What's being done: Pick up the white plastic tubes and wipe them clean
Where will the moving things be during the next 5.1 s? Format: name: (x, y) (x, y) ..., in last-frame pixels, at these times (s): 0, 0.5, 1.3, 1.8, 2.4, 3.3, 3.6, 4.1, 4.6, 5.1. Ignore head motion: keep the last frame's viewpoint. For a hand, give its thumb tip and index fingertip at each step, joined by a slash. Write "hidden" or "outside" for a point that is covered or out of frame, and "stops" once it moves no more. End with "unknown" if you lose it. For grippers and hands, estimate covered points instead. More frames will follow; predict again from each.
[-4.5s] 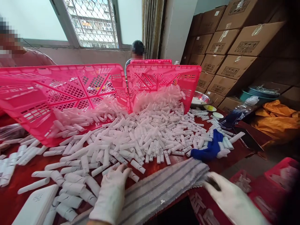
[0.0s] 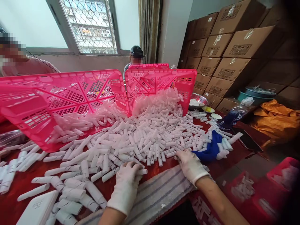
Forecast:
white plastic tube: (141, 172) (156, 182) (165, 189) hidden hidden hidden hidden hidden hidden hidden
white plastic tube: hidden (133, 166) (133, 166) (141, 171) (155, 176) (153, 176) (152, 178) (157, 185) (158, 175) (161, 183)
left hand: (140, 172)/(143, 169) (155, 188)/(154, 178) (168, 194)/(168, 195) (137, 169)/(141, 167) (155, 183)/(153, 178) (153, 185)/(150, 178) (154, 182)/(154, 183) (151, 181)/(157, 199) (156, 184)/(154, 177) (157, 185)/(160, 196)

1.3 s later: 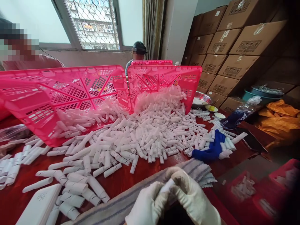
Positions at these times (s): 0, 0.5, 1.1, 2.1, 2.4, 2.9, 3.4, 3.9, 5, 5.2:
white plastic tube: (134, 164) (142, 169) (157, 174) (155, 174) (155, 176) (160, 184) (161, 174) (164, 182) hidden hidden
white plastic tube: hidden hidden hidden hidden hidden hidden hidden hidden (136, 163) (152, 170)
left hand: (170, 192)/(170, 193) (139, 166)/(142, 165) (156, 181)/(155, 175) (155, 182)/(151, 176) (156, 180)/(155, 181) (152, 179)/(159, 197) (158, 182)/(155, 175) (159, 183)/(161, 194) (134, 165)/(136, 162) (149, 173)/(151, 167)
right hand: (174, 182)/(172, 182) (174, 154)/(171, 154) (166, 160)/(171, 157) (162, 160)/(164, 165) (161, 162)/(164, 167) (162, 167)/(166, 170) (165, 161)/(167, 171) (166, 172)/(168, 176) (168, 151)/(166, 150) (163, 161)/(161, 162)

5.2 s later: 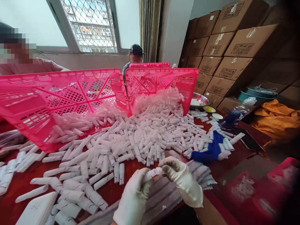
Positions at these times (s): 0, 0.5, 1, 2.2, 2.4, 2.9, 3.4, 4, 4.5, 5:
white plastic tube: (152, 174) (160, 182) (160, 181) hidden hidden hidden hidden hidden hidden hidden
white plastic tube: (122, 173) (122, 173) (122, 173) (133, 172) (140, 170) (158, 185) (160, 181) hidden hidden hidden
white plastic tube: hidden hidden hidden (131, 164) (131, 164) (131, 164) (131, 164) (132, 164) (147, 171) (159, 177)
left hand: (148, 177)/(150, 171) (157, 192)/(157, 181) (160, 187)/(158, 181) (132, 172)/(135, 171) (140, 172)/(141, 164) (158, 190)/(157, 182) (161, 183)/(160, 188) (127, 170)/(131, 161) (149, 174)/(148, 172) (159, 184)/(157, 188)
right hand: (162, 164)/(160, 165) (163, 162)/(159, 162) (164, 169)/(165, 171) (176, 148)/(174, 146) (170, 154)/(167, 149) (162, 177)/(165, 179) (166, 172)/(168, 174) unknown

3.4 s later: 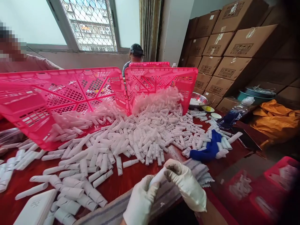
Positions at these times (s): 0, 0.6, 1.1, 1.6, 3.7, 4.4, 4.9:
white plastic tube: (130, 163) (131, 162) (146, 169) (158, 175) hidden hidden hidden
white plastic tube: (119, 166) (119, 166) (119, 166) (119, 166) (154, 169) (155, 177) (164, 188)
left hand: (160, 180)/(158, 186) (126, 168)/(130, 160) (148, 172)/(147, 170) (158, 181)/(155, 185) (153, 181)/(153, 171) (153, 179)/(159, 191) (155, 185)/(163, 193)

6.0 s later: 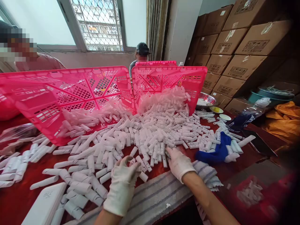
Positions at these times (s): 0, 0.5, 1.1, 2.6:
white plastic tube: (135, 165) (157, 171) (158, 182) (170, 180)
left hand: (135, 168)/(138, 165) (155, 173)/(154, 166) (162, 187)/(162, 181) (168, 190)/(166, 179)
right hand: (171, 158)/(164, 151) (165, 165)/(165, 164) (165, 170)/(163, 175) (179, 174)/(180, 178)

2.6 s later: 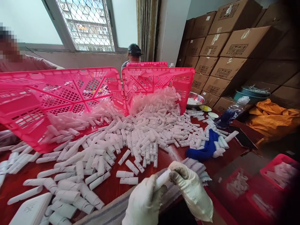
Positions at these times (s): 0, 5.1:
left hand: (160, 189)/(158, 179) (140, 157)/(139, 154)
right hand: (169, 173)/(171, 177) (157, 151)/(155, 148)

